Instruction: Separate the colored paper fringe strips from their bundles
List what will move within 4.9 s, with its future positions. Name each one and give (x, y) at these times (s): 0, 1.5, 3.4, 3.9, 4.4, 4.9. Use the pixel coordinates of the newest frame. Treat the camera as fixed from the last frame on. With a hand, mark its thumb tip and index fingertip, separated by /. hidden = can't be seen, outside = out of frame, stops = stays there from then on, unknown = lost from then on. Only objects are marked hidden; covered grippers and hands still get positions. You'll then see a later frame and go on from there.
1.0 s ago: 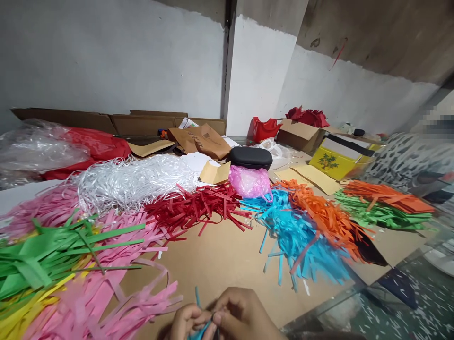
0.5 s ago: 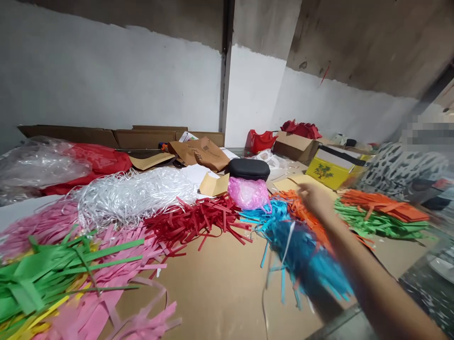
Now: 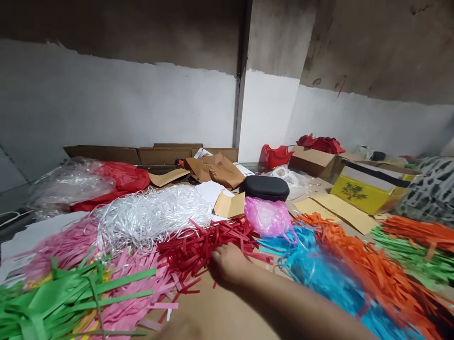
red paper fringe strip: hidden (207, 248) outside outside outside outside
left hand: (203, 289)/(203, 277) (208, 232)/(210, 227) unknown
right hand: (216, 265)/(215, 263) (210, 267)/(213, 251) outside outside (241, 338)/(246, 339) outside

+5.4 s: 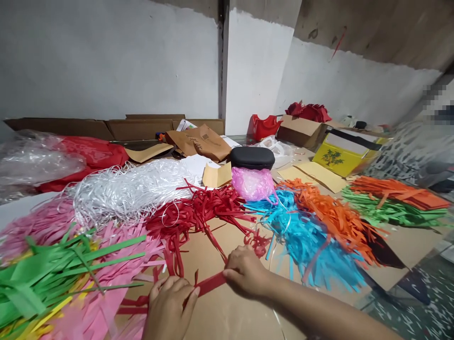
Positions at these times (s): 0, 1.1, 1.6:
left hand: (196, 288)/(194, 300) (204, 291)/(206, 287) (197, 286)/(203, 289)
right hand: (224, 272)/(228, 276) (226, 278)/(225, 277) (220, 280)/(214, 270)

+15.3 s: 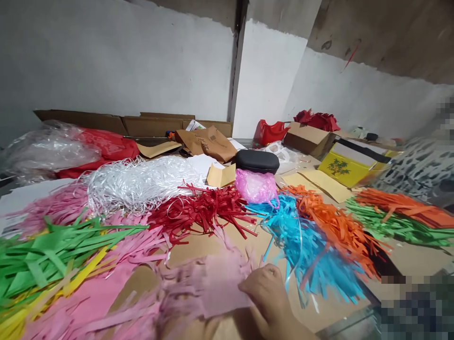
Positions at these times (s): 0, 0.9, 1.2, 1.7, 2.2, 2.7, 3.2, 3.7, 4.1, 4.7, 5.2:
pink paper fringe strip: (219, 285) (213, 284) (214, 285) (215, 284) (219, 278) (213, 274) (213, 274) (218, 270) (216, 275) (215, 276) (219, 273)
right hand: (250, 299)/(238, 289) (230, 285)/(234, 296) (227, 276)/(229, 280) (226, 272)/(229, 277) (232, 274)/(227, 271) (225, 273)/(228, 275) (228, 265)/(230, 267) (224, 268)/(220, 262) (228, 273)/(229, 273) (231, 266)/(231, 268) (226, 270)/(225, 271)

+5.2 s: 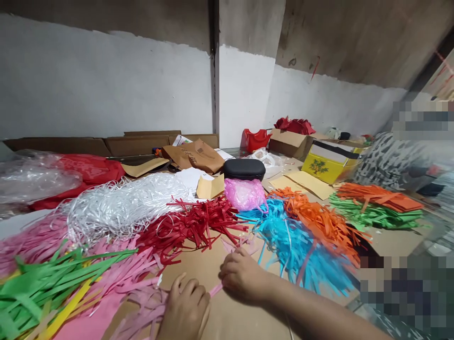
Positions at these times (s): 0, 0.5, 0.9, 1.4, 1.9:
left hand: (207, 300)/(208, 300) (204, 293)/(209, 300) (201, 298)/(211, 297) (201, 307)/(201, 310) (202, 301)/(215, 299)
right hand: (221, 284)/(221, 285) (212, 291)/(213, 285) (216, 290)/(217, 289) (227, 290)/(229, 289) (224, 286)/(226, 290)

